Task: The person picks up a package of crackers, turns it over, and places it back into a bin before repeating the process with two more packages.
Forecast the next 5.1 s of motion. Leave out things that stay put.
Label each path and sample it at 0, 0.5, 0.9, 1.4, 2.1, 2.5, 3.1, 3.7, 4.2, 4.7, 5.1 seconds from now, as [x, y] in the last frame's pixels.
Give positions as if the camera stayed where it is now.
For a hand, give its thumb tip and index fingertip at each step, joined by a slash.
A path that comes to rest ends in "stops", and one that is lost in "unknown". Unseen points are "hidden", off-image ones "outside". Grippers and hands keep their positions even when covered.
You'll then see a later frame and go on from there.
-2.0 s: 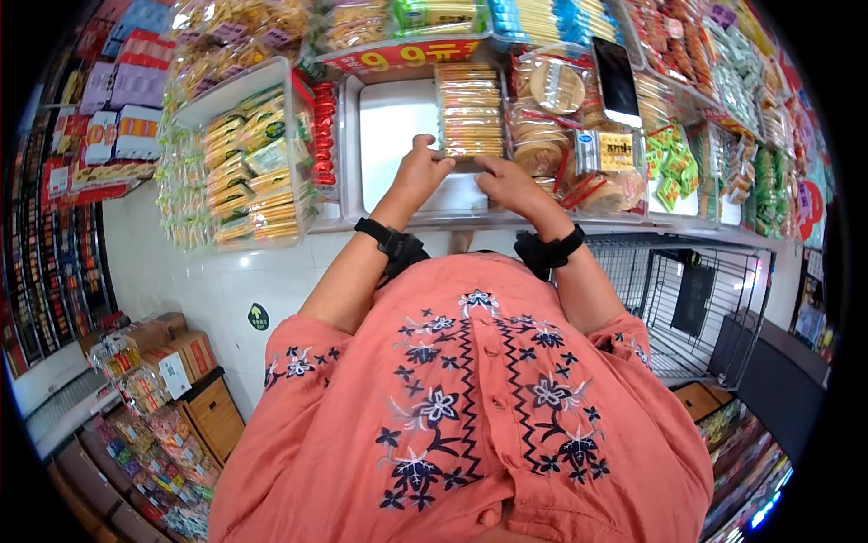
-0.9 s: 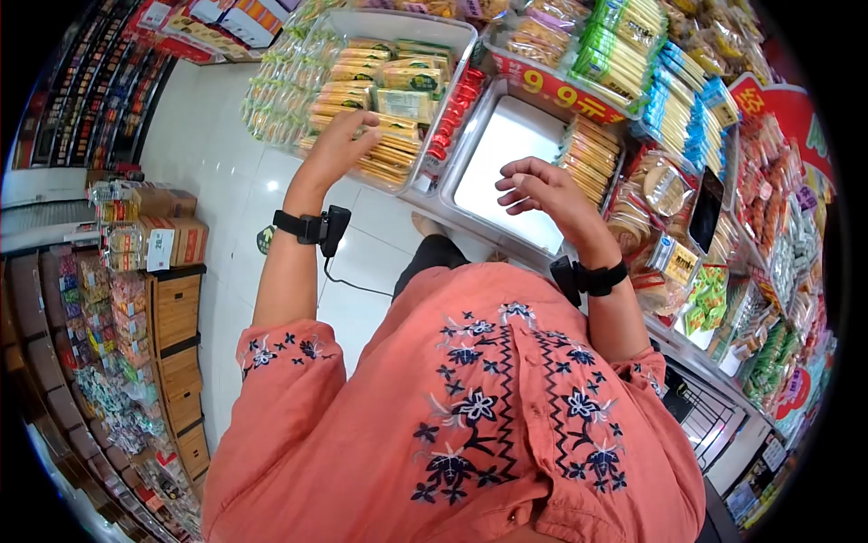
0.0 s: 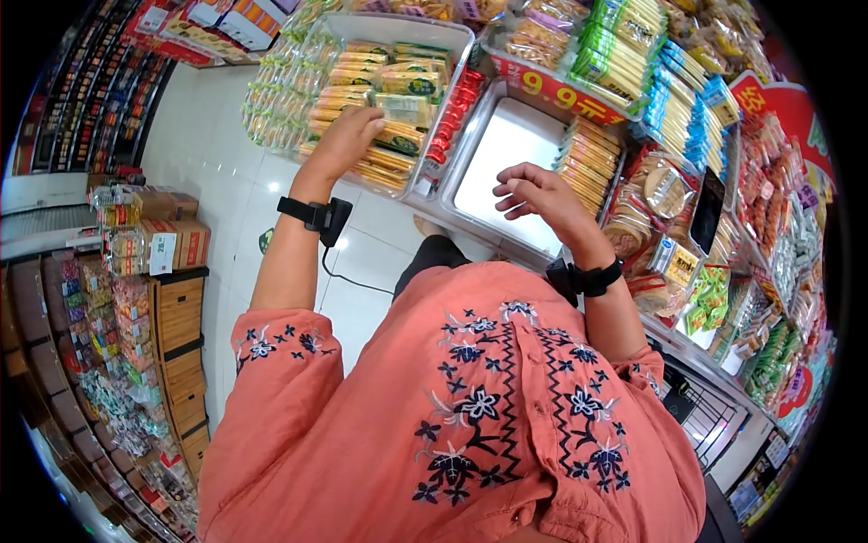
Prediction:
green and yellow cracker packet: [395, 137] [372, 111] [456, 130] [514, 157] [530, 159] [535, 157] [545, 164] [549, 211] [567, 214] stops
left hand: [381, 125]/[380, 113] [346, 115]/[348, 104] [425, 128]/[430, 124] [486, 137]/[488, 137] [499, 138]/[500, 138] [504, 159]/[504, 142] [500, 164]/[516, 145] [525, 206]/[531, 192] [544, 210]/[541, 196] stops
right hand: [511, 181]/[500, 181] [514, 179]/[504, 179] [541, 133]/[512, 134] [561, 153]/[544, 152] [577, 161]/[560, 159] [575, 171]/[564, 156] [583, 185]/[573, 163] [621, 195]/[613, 174] [629, 208]/[621, 189] [618, 207]/[610, 191] [611, 208]/[601, 193]

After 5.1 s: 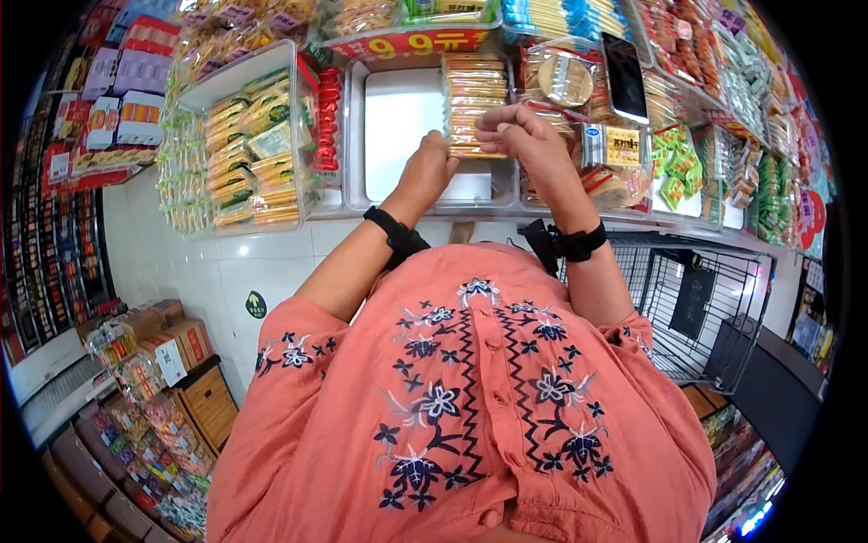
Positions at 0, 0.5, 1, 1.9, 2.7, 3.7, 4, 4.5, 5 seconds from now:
green and yellow cracker packet: hidden hidden [274, 175] [274, 175] [245, 169] [302, 149] [344, 140] [391, 160] [393, 175]
left hand: [456, 160]/[441, 152] [456, 164]/[440, 147] [447, 164]/[429, 149] [250, 199]/[244, 181] [227, 189]/[231, 177] [228, 161]/[268, 146] [268, 149]/[305, 137] [356, 187]/[353, 161] [353, 198]/[350, 178]
right hand: [502, 127]/[485, 118] [485, 150]/[473, 150] [477, 163]/[471, 161] [473, 169]/[468, 176] [404, 186]/[398, 188] [342, 136]/[335, 142] [390, 138]/[381, 138] [436, 165]/[429, 144] [447, 177]/[429, 160]

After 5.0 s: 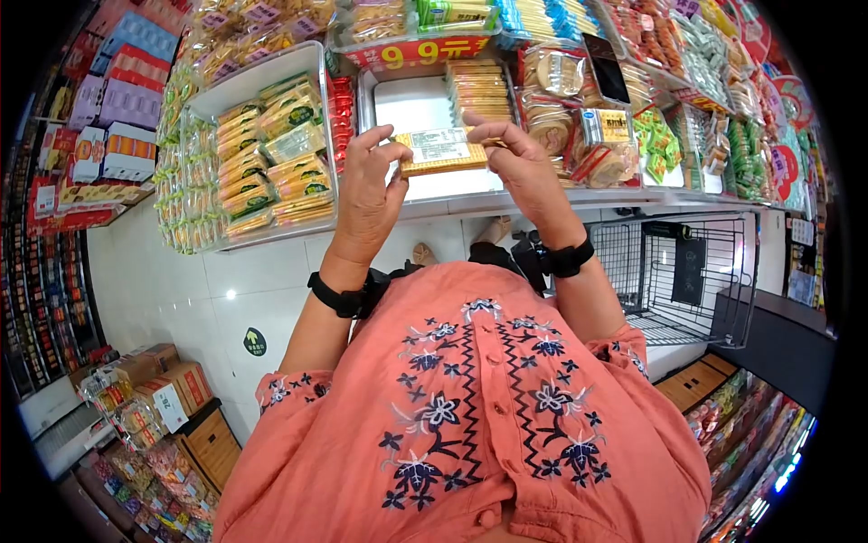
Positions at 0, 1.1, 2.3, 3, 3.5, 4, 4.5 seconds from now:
green and yellow cracker packet: [441, 151] [491, 159] stops
green and yellow cracker packet: [301, 181] [301, 181] [301, 181] [301, 181] [301, 191] [279, 166] [348, 157]
left hand: [401, 175]/[404, 151] [470, 167]/[463, 153] [467, 183]/[451, 174] [279, 199]/[273, 189] [282, 196]/[278, 190] [252, 183]/[256, 180] [303, 165]/[317, 158]
right hand: [489, 150]/[472, 136] [506, 175]/[497, 168] [501, 176]/[491, 169] [443, 171]/[435, 173] [436, 180]/[428, 181] [426, 172]/[416, 172] [385, 133]/[374, 139]

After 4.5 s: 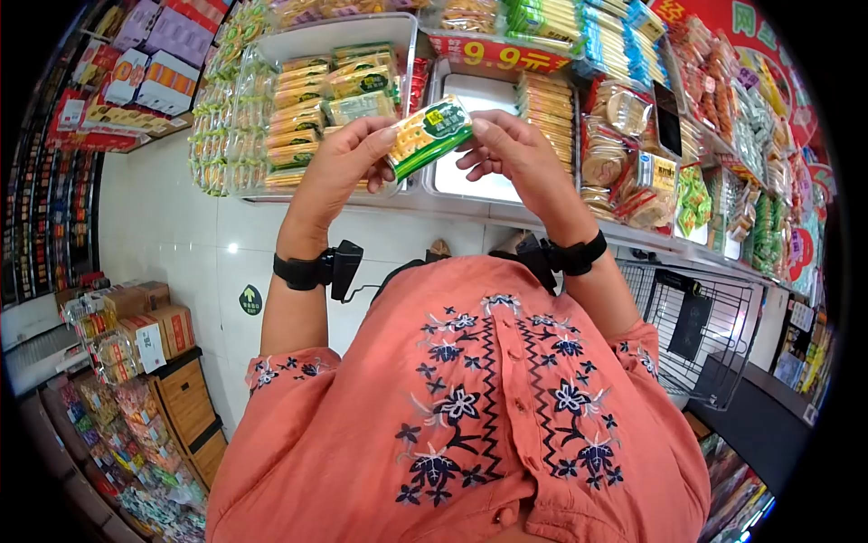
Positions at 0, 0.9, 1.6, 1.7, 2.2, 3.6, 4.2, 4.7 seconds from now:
green and yellow cracker packet: [429, 136] [473, 138] [492, 146] [493, 152] [530, 180] [545, 181] [544, 184] [537, 191]
left hand: [389, 130]/[399, 128] [439, 148]/[438, 128] [453, 165]/[460, 140] [458, 167]/[464, 145] [509, 183]/[509, 169] [524, 180]/[518, 171] [525, 187]/[518, 170] [528, 190]/[522, 175]
right hand: [482, 124]/[461, 125] [520, 147]/[510, 132] [538, 164]/[523, 136] [538, 168]/[523, 144] [569, 199]/[561, 184] [563, 202]/[551, 191] [563, 205]/[550, 196] [559, 199]/[544, 196]

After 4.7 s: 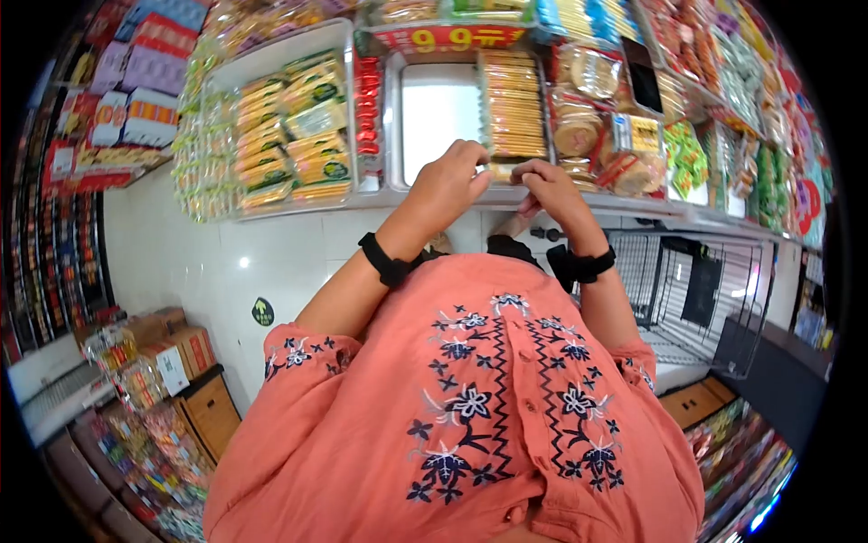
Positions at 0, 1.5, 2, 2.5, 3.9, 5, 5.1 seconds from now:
green and yellow cracker packet: [323, 166] [323, 166] [322, 171] [300, 162] [441, 135] [458, 155] [456, 157]
left hand: [486, 174]/[478, 159] [309, 183]/[302, 180] [308, 176]/[301, 174] [280, 166]/[282, 164] [411, 153]/[410, 133] [431, 164]/[429, 148] [431, 166]/[429, 150]
right hand: [527, 177]/[513, 176] [501, 142]/[489, 138] [446, 156]/[434, 158] [438, 158]/[425, 158] [487, 132]/[474, 119] [522, 168]/[518, 161] [521, 168]/[517, 162]

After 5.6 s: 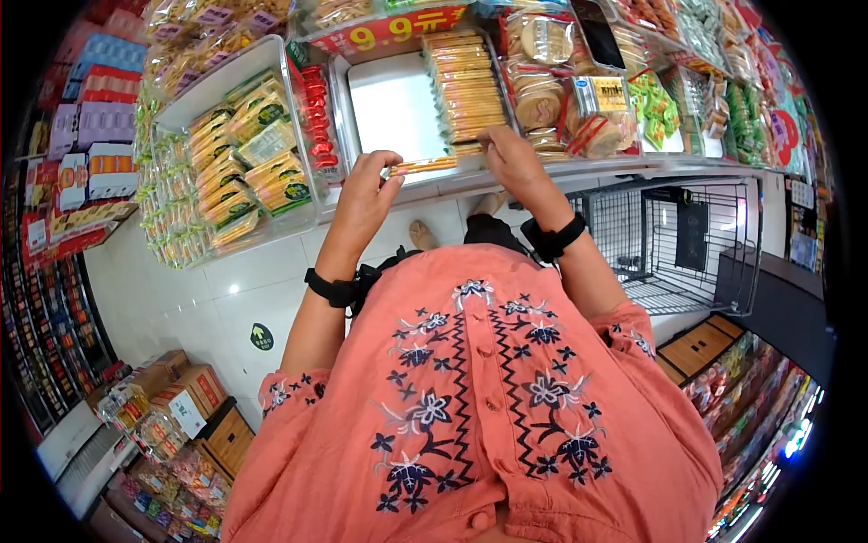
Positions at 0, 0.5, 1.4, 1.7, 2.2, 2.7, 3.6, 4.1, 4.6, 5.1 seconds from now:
green and yellow cracker packet: [423, 166] [466, 156] [483, 153] [480, 155] [475, 161] [454, 171] hidden hidden hidden hidden
green and yellow cracker packet: [279, 183] [279, 183] [279, 183] [279, 183] [279, 183] [279, 183] [279, 183] [277, 179] [247, 187] [341, 160]
left hand: [401, 175]/[398, 161] [444, 162]/[435, 151] [464, 157]/[445, 151] [467, 161]/[443, 152] [463, 173]/[443, 160] [311, 203]/[311, 194] [264, 202]/[261, 194] [267, 208]/[262, 197] [225, 197]/[229, 196] [290, 170]/[308, 160]
right hand: [492, 144]/[483, 135] [499, 142]/[489, 133] [510, 145]/[504, 138] [510, 147]/[502, 139] [501, 143]/[492, 139] [440, 132]/[423, 132] [418, 153]/[400, 153] [415, 155]/[398, 156] [413, 156]/[397, 156] [388, 122]/[371, 116]

